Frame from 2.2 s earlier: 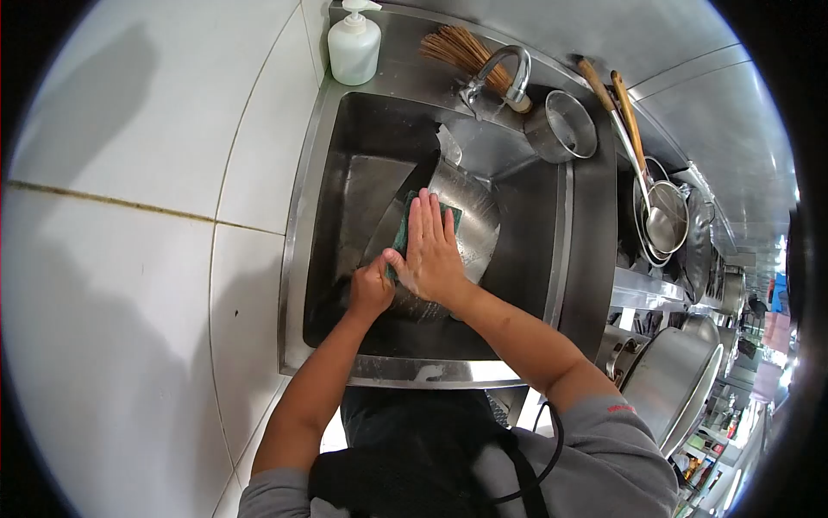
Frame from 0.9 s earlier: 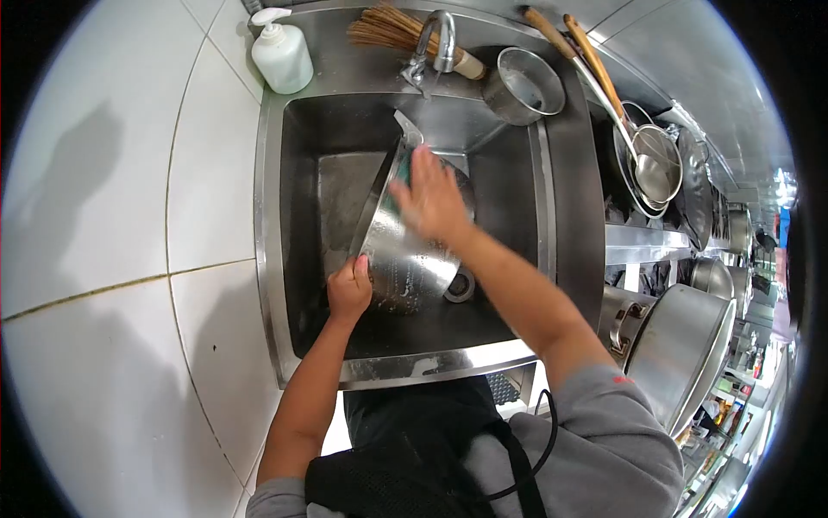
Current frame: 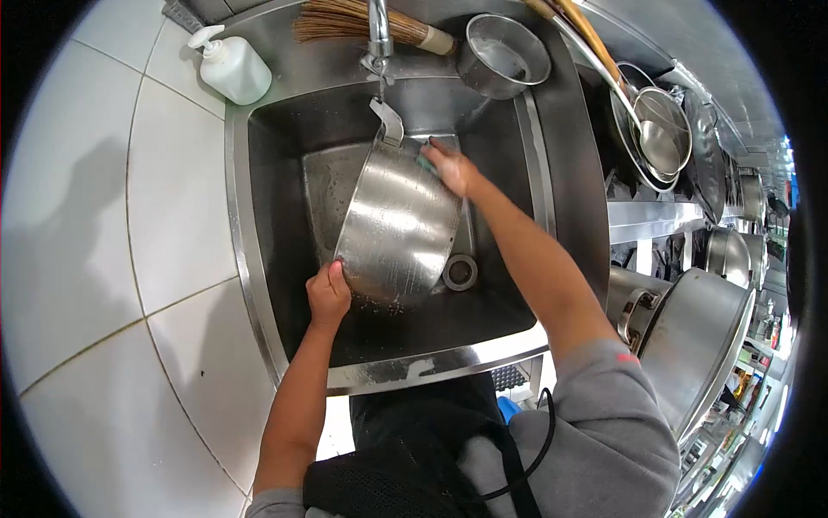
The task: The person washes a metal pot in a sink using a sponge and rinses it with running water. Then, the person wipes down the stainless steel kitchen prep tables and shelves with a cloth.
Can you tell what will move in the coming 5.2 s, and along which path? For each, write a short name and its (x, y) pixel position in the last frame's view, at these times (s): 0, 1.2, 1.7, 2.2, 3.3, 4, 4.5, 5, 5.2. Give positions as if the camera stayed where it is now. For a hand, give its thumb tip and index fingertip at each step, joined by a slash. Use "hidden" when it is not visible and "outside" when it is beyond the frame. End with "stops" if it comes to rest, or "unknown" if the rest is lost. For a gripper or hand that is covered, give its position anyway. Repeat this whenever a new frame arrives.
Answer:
large steel pot with bracket handles: (399, 223) (364, 371) hidden hidden (411, 246) (385, 227) stops
green scouring pad: (427, 162) hidden hidden hidden (457, 197) (389, 123) (386, 111) (379, 104) (414, 137)
left hand: (336, 258)/(340, 268) (335, 406)/(323, 400) unknown
right hand: (420, 155)/(433, 138) (313, 272)/(294, 264) unknown

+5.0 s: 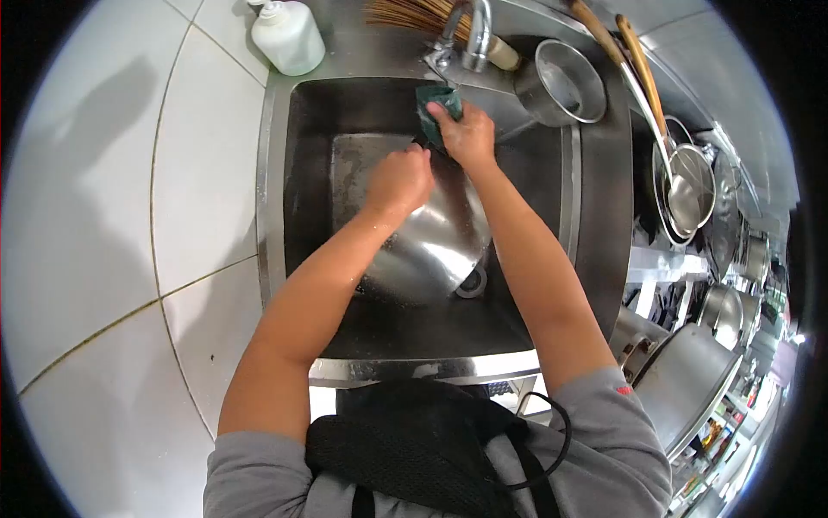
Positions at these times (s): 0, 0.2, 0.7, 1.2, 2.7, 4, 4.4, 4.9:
large steel pot with bracket handles: (427, 231) (422, 229) (434, 250) (454, 269) (427, 248) (442, 233) stops
green scouring pad: (437, 109) (463, 148) (506, 190) (468, 294) (420, 240) (446, 269) (448, 258) (453, 272)
left hand: (429, 149)/(417, 161) (427, 150)/(414, 161) (431, 202)/(417, 211) (399, 319)/(396, 322) (461, 164)/(428, 178) (456, 149)/(425, 165) (456, 147)/(422, 162) (451, 144)/(422, 162)
right hand: (433, 107)/(450, 109) (457, 139)/(473, 139) (511, 181)/(514, 174) (476, 304)/(472, 282) (433, 271)/(422, 240) (434, 292)/(439, 260) (430, 285)/(439, 247) (439, 292)/(443, 262)

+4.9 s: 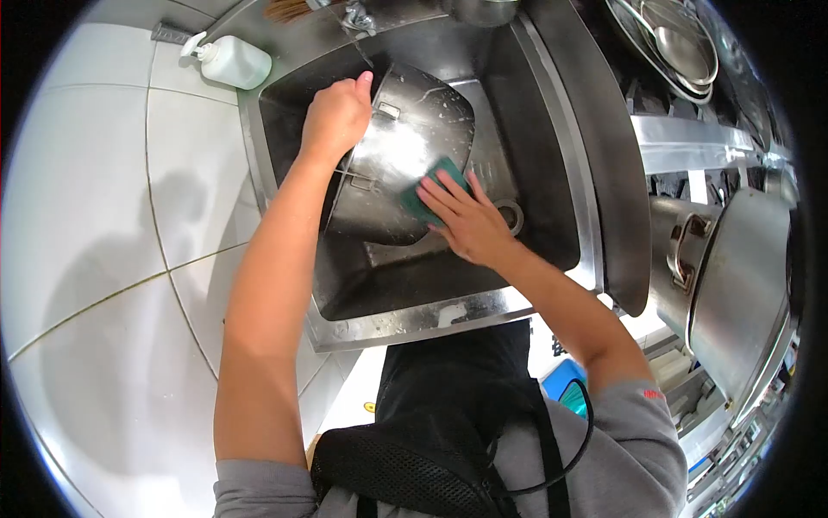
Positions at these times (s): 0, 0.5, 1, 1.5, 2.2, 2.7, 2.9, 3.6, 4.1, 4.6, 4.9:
large steel pot with bracket handles: (400, 154) (404, 161) (374, 171) (384, 145) (380, 154) (377, 156) (375, 157) (378, 156) (379, 137) (367, 129) (367, 137)
green scouring pad: (433, 192) (466, 80) outside (475, 72) (380, 253) (379, 259) (378, 261) (441, 153) outside outside (363, 186)
left hand: (366, 73)/(358, 101) (352, 105)/(344, 134) (305, 218)/(322, 228) (342, 194)/(351, 200) (344, 189)/(352, 190) (343, 190)/(349, 191) (341, 191)/(346, 191) (349, 199)/(354, 202) (348, 204)/(356, 208) (336, 196)/(354, 205) (329, 196)/(341, 190)
right hand: (429, 218)/(415, 183) (470, 70)/(469, 54) outside (448, 56)/(459, 44) (411, 254)/(377, 242) (414, 249)/(378, 239) (405, 259)/(372, 247) (467, 150)/(437, 133) outside outside (395, 169)/(362, 159)

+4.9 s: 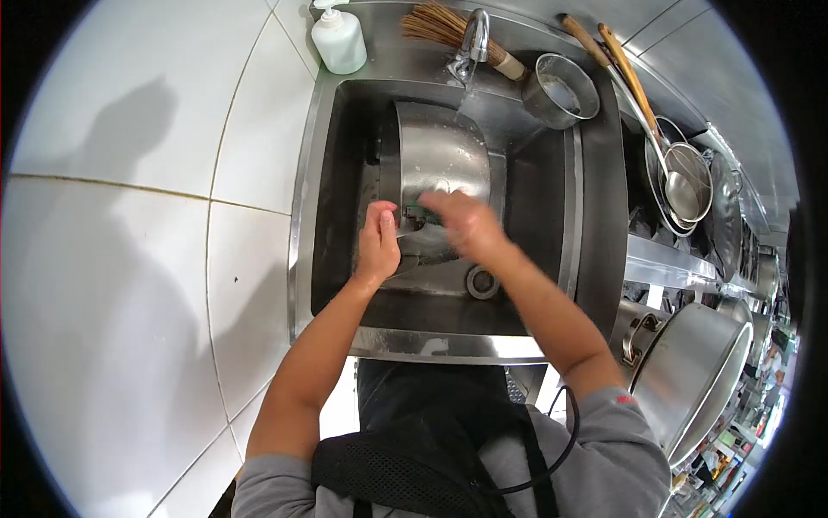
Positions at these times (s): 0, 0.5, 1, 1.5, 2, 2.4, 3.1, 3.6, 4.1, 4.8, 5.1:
green scouring pad: (422, 212) (429, 215) (421, 227) (430, 224) (440, 221) (417, 225) (414, 216) (424, 145) (434, 186) (451, 135) (412, 162)
left hand: (387, 207)/(395, 206) (380, 206)/(387, 201) (382, 200)/(388, 200) (393, 211)/(392, 205) (389, 208)/(395, 208) (387, 208)/(393, 208) (394, 210)/(395, 206) (393, 222)/(405, 203) (391, 222)/(394, 212) (391, 225)/(393, 214) (388, 229)/(388, 220)
right hand: (452, 210)/(434, 191) (434, 237)/(418, 223) (426, 235)/(412, 222) (424, 232)/(409, 221) (449, 225)/(435, 212) (438, 237)/(419, 222) (429, 248)/(407, 228) (425, 146)/(425, 119) (435, 191)/(425, 162) (452, 137)/(453, 115) (409, 177)/(406, 144)

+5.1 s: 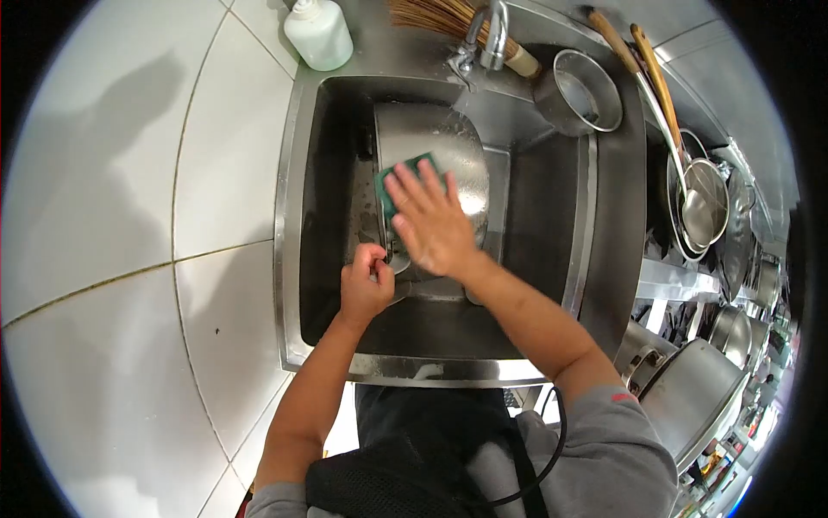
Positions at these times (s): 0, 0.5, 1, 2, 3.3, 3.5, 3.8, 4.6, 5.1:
large steel pot with bracket handles: (432, 184) (418, 186) (413, 196) (438, 244) (423, 234) (427, 230) (421, 246) (426, 235) (424, 234)
green scouring pad: (405, 185) (388, 190) (379, 161) (518, 200) (489, 203) (429, 248) (429, 182) (414, 239) (417, 286)
left hand: (379, 257)/(378, 248) (377, 262)/(376, 255) (379, 263)/(377, 255) (403, 242)/(393, 227) (363, 256)/(357, 271) (360, 258)/(364, 270) (359, 260)/(364, 269) (355, 260)/(361, 277) (360, 259)/(363, 269)
right hand: (401, 203)/(398, 163) (382, 203)/(384, 164) (379, 172)/(372, 134) (529, 190)/(535, 175) (496, 196)/(496, 189) (418, 279)/(415, 239) (411, 165)/(425, 141) (391, 267)/(383, 231) (406, 313)/(392, 285)

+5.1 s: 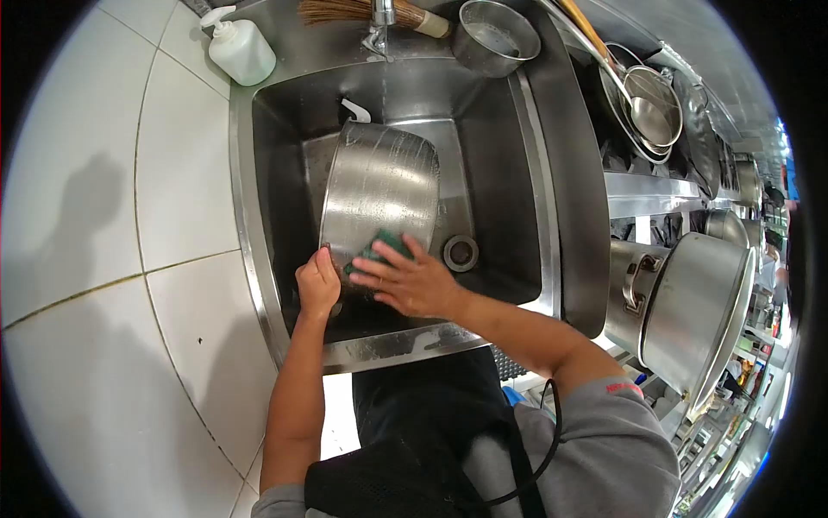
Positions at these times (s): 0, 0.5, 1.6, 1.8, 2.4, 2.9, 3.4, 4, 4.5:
large steel pot with bracket handles: (379, 203) (380, 204) (413, 207) (402, 211) (404, 202) (399, 198) (399, 195) (408, 191) (406, 176)
green scouring pad: (383, 253) (395, 241) (425, 232) (434, 162) (398, 209) (390, 200) (428, 198) (410, 167) (411, 168)
left hand: (323, 243)/(330, 254) (323, 245)/(326, 254) (360, 200)/(358, 215) (353, 203)/(354, 222) (356, 185)/(359, 207) (356, 181)/(366, 201) stops
right hand: (381, 284)/(358, 257) (391, 277)/(373, 247) (422, 232)/(419, 189) (437, 153)/(445, 134) (391, 193)/(396, 151) (376, 202)/(367, 160) (416, 196)/(413, 157) (404, 176)/(406, 139) (408, 169)/(415, 131)

